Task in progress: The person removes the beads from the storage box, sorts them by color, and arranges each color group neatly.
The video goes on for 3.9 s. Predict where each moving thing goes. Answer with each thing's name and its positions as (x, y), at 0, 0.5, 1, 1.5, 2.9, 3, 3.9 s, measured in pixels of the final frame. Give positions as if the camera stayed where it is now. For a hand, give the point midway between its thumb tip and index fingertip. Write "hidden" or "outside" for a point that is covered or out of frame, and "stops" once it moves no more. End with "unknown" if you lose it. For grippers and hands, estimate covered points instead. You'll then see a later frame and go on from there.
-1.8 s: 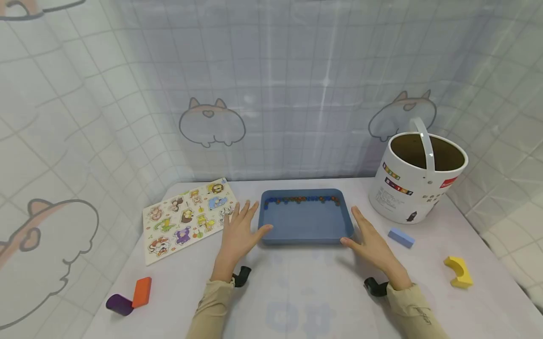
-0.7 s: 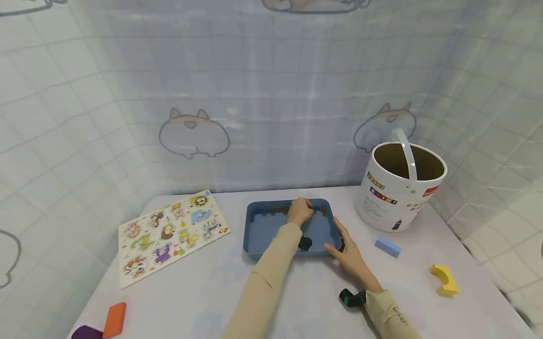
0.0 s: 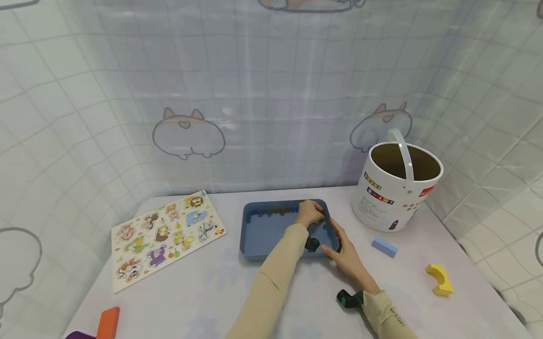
left hand: (316, 215) (308, 212) (314, 270) (324, 278) (323, 234) (324, 234) (312, 255)

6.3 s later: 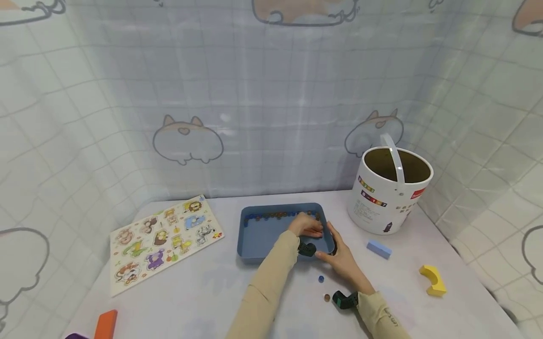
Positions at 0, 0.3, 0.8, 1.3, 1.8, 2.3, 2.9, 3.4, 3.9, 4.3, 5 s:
left hand: (316, 228) (308, 221) (304, 257) (310, 302) (315, 285) (305, 221) (309, 220) (314, 221) (312, 214) (308, 232) (303, 304)

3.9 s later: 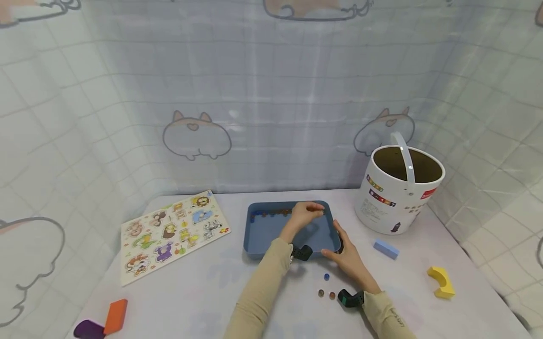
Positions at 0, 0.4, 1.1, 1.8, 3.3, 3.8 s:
left hand: (318, 212) (314, 230) (307, 301) (306, 234) (321, 224) (315, 220)

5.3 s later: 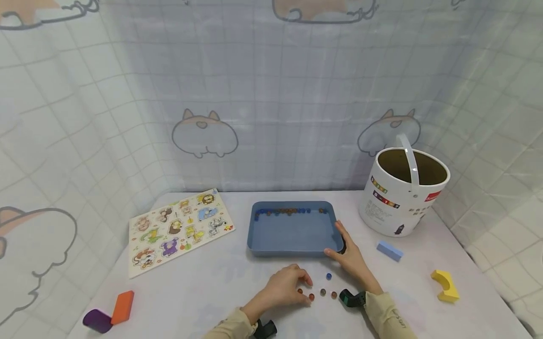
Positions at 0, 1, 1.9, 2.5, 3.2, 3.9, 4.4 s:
left hand: (305, 299) (311, 211) (319, 213) (322, 224) (308, 223) (282, 290) (285, 293)

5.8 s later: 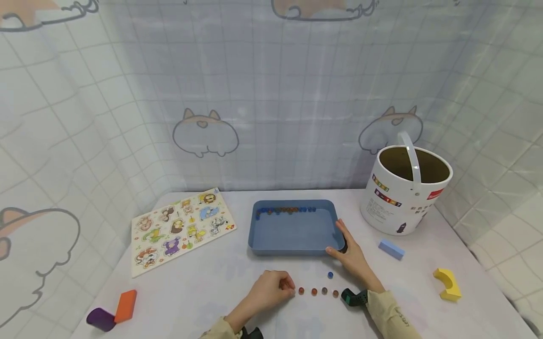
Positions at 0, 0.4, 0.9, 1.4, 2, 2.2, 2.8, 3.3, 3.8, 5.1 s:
left hand: (287, 297) (293, 248) (308, 204) (305, 214) (310, 211) (314, 220) (316, 274) (318, 279) (312, 228) (305, 213)

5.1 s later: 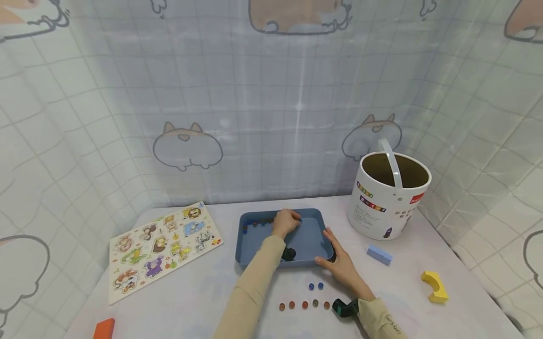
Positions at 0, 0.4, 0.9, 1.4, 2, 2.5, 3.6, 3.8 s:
blue bead: hidden hidden (300, 238) (302, 283) (304, 289) stops
left hand: (294, 222) (294, 221) (294, 240) (296, 289) (297, 284) (279, 225) (288, 223) (288, 224)

